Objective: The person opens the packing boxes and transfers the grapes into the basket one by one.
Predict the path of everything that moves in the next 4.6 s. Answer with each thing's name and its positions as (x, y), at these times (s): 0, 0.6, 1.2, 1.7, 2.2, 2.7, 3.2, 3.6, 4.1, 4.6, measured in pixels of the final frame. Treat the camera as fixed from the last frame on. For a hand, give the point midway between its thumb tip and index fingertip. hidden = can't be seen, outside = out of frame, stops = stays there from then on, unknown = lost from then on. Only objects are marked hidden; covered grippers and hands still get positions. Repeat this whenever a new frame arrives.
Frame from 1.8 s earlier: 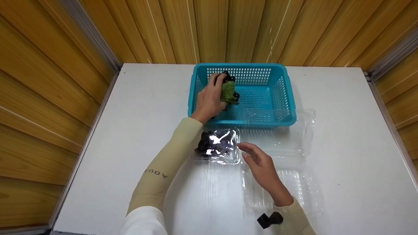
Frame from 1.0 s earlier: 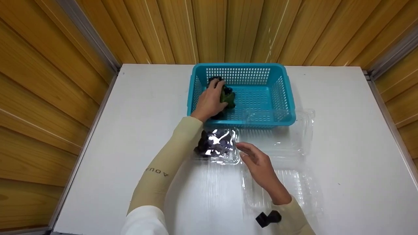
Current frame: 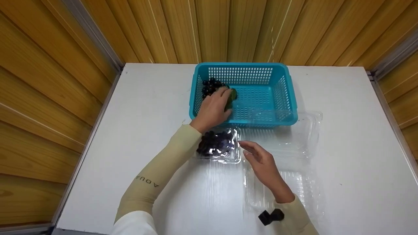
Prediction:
left hand: (236, 101) (238, 120) (234, 145) (230, 151) (228, 149) stops
right hand: (245, 149) (244, 149) (242, 150) (240, 150) (237, 152) (233, 153) (227, 155) stops

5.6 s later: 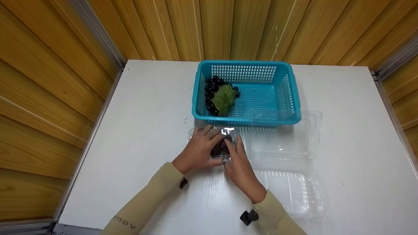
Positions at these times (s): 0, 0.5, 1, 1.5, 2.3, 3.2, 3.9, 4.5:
left hand: (230, 148) (229, 146) (229, 147) (229, 145) (226, 138) (227, 121) (227, 125) (224, 155)
right hand: (229, 153) (229, 153) (228, 152) (234, 148) (237, 147) (233, 154) (233, 158) (232, 161)

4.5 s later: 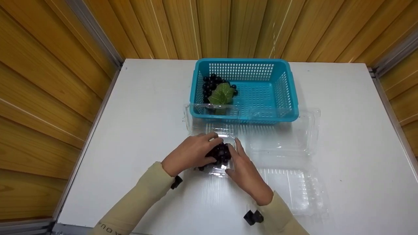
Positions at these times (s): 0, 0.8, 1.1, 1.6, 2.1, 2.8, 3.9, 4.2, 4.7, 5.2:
purple grape bunch: (215, 155) (217, 157) (216, 158) (218, 161) (217, 163) (219, 151) (232, 131) (238, 122) (247, 107) (250, 91)
small clear plastic clamshell box: (211, 140) (211, 142) (211, 142) (211, 143) (211, 145) (211, 148) stops
left hand: (222, 153) (223, 161) (221, 160) (219, 163) (218, 163) (217, 152) (228, 132) (232, 123) (240, 109) (243, 94)
right hand: (230, 159) (231, 162) (230, 162) (230, 165) (231, 168) (235, 167) (234, 155) (235, 154) (236, 152) (237, 151)

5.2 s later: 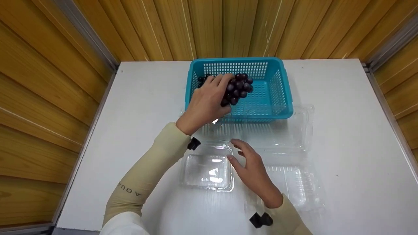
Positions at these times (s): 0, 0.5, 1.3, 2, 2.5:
purple grape bunch: (235, 89) (237, 77) (241, 75) (244, 81) (240, 90)
left hand: (236, 93) (238, 81) (243, 78) (245, 84) (247, 86)

